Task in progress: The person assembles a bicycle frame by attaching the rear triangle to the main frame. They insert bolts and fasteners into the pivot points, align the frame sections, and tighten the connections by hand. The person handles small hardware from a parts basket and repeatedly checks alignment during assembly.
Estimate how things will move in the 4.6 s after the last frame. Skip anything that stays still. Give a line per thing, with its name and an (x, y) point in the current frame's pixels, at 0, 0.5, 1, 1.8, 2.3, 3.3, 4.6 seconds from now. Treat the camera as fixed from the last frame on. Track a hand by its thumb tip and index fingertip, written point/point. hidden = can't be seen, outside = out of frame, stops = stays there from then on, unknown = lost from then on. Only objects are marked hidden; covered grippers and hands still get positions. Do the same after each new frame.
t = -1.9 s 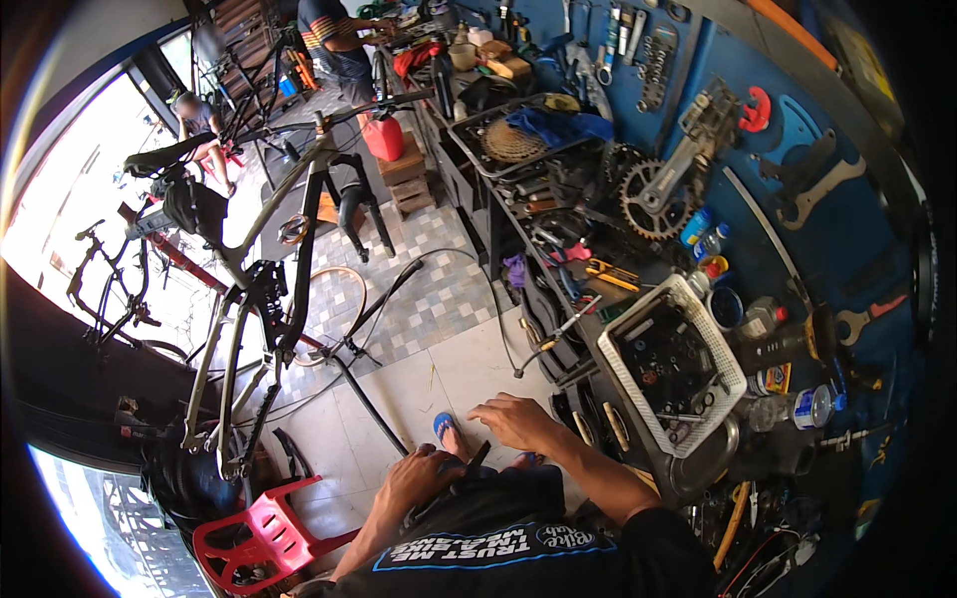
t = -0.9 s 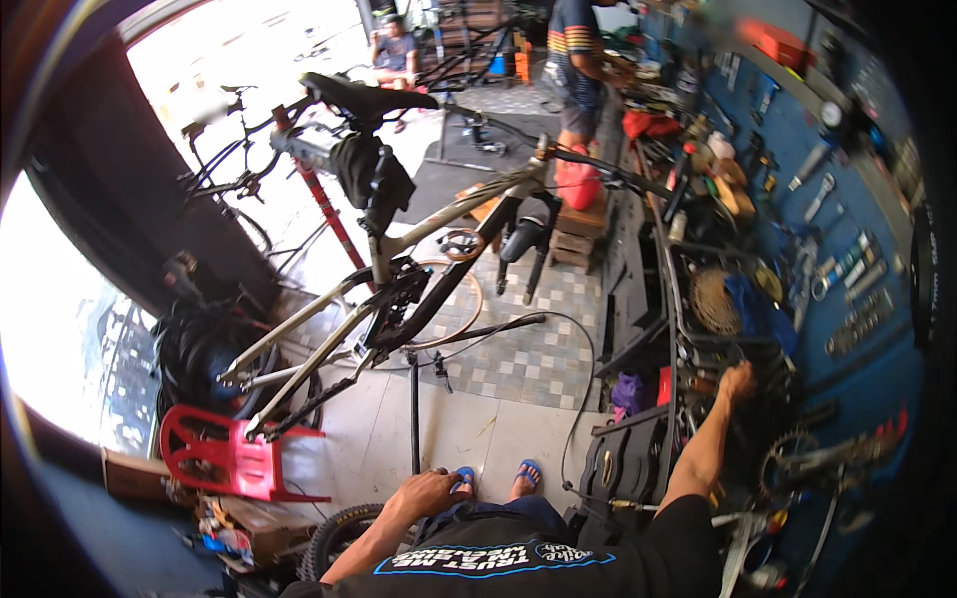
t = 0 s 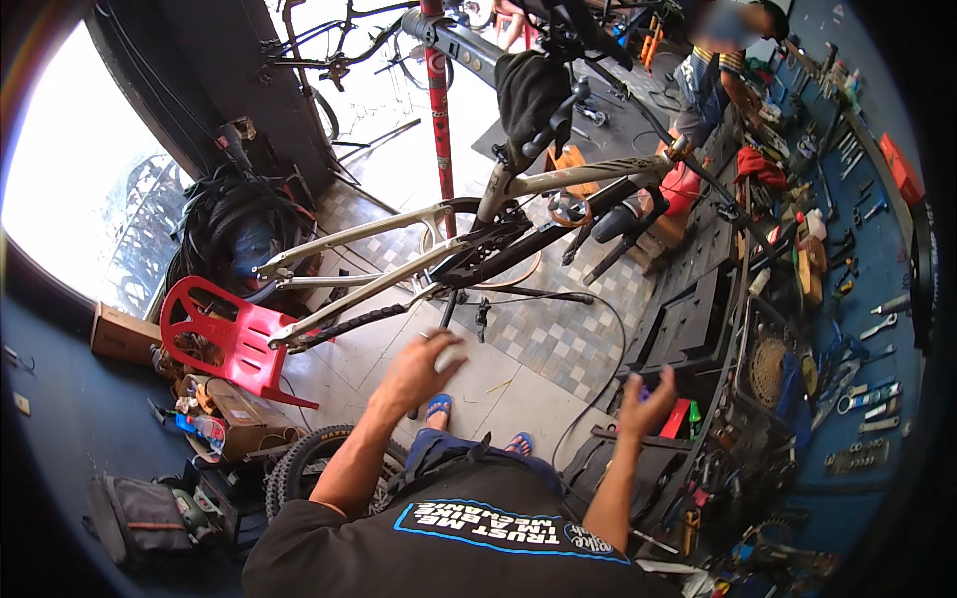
silver-beige seatstay assembly of the rear triangle: (366, 287) (364, 298) (343, 279) (316, 298) (333, 303) hidden (457, 468)
small metal pivot bolt: hidden (471, 348) (468, 378) (455, 384) (459, 397) (491, 470) hidden
left hand: (462, 364)/(457, 343) (318, 341)/(307, 327) (294, 326)/(279, 314) (311, 337)/(295, 328) (325, 347)/(311, 336) (468, 461)/(465, 457) outside
right hand: (639, 378)/(669, 370) (454, 344)/(469, 351) (458, 378)/(466, 373) (447, 387)/(456, 380) (449, 399)/(459, 391) (484, 471)/(497, 465) outside

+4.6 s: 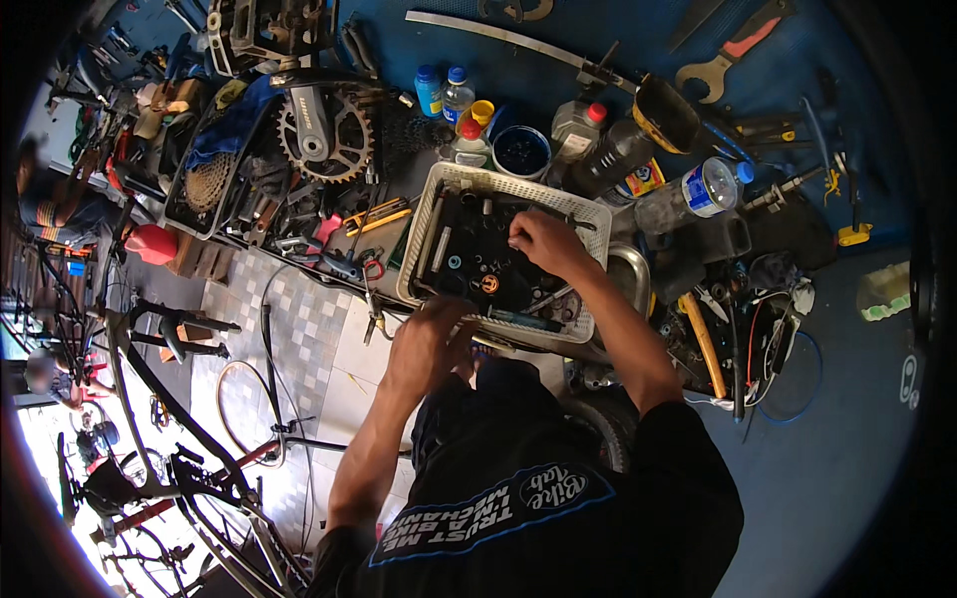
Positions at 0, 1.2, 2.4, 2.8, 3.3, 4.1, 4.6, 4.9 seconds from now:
small metal washer: hidden hidden (464, 261) (443, 297) (422, 351) (362, 531) (345, 584) (342, 577)
left hand: (472, 326)/(472, 311) (465, 271)/(461, 270) (466, 276)/(463, 264) (438, 302)/(433, 293) (421, 360)/(414, 351) (362, 532)/(359, 531) (346, 586)/(347, 583) (341, 579)/(343, 577)
right hand: (514, 240)/(517, 234) (501, 266)/(502, 261) (523, 242)/(516, 220) (499, 224)/(504, 214) (504, 222)/(505, 224) (339, 505)/(351, 506) (333, 579)/(345, 576) (321, 556)/(331, 554)

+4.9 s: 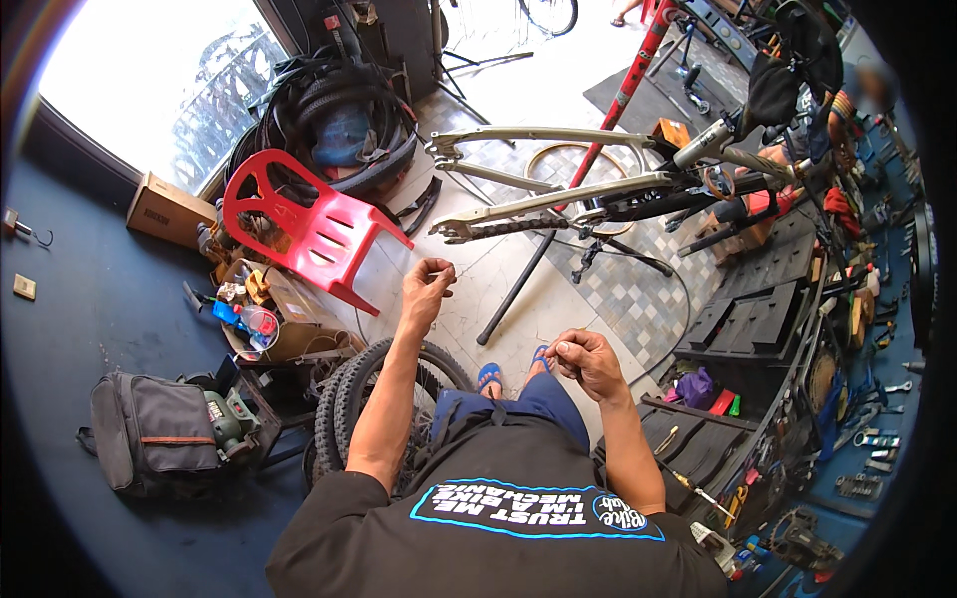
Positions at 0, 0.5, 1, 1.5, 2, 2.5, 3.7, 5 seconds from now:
silver-beige seatstay assembly of the rear triangle: (531, 203) (531, 203) (534, 210) (532, 181) (538, 162) (542, 156) (539, 163) (562, 153)
small metal washer: (452, 269) (466, 281) (451, 280) (447, 237) (470, 200) (469, 187) (468, 191) hidden
left hand: (452, 269)/(448, 267) (464, 282)/(459, 277) (450, 280)/(446, 276) (445, 240)/(442, 234) (468, 205)/(461, 199) (469, 193)/(458, 186) (472, 196)/(467, 179) (484, 192)/(490, 180)
right hand: (560, 343)/(550, 353) (542, 282)/(531, 269) (510, 233)/(508, 230) (537, 198)/(534, 204) (555, 179)/(546, 185) (558, 175)/(556, 189) (482, 179)/(476, 176) (495, 186)/(508, 183)

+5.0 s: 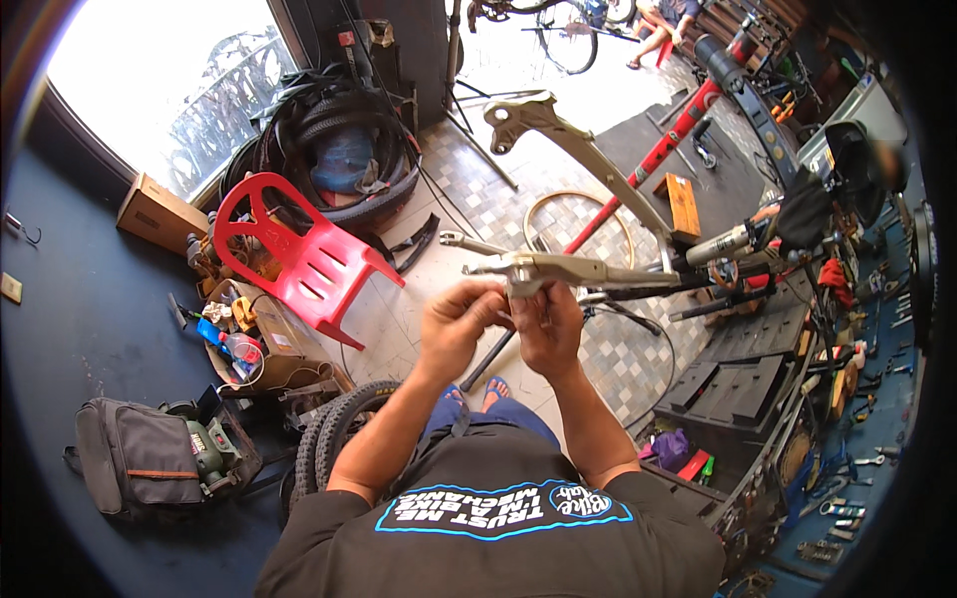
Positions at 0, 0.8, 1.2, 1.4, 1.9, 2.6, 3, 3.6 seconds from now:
silver-beige seatstay assembly of the rear triangle: (583, 271) (668, 228) (656, 239) (664, 238) (670, 236) (655, 231) (653, 229) (647, 220)
left hand: (495, 300)/(502, 286) (593, 310)/(597, 290) (597, 342)/(595, 321) (611, 335)/(603, 315) (575, 281)/(568, 275) (544, 310)/(555, 293) (558, 299)/(574, 286) (541, 152)/(543, 143)
right hand: (507, 295)/(521, 293) (623, 306)/(609, 289) (612, 320)/(612, 312) (625, 321)/(627, 312) (621, 319)/(612, 301) (607, 314)/(594, 296) (599, 312)/(597, 289) (596, 314)/(585, 291)

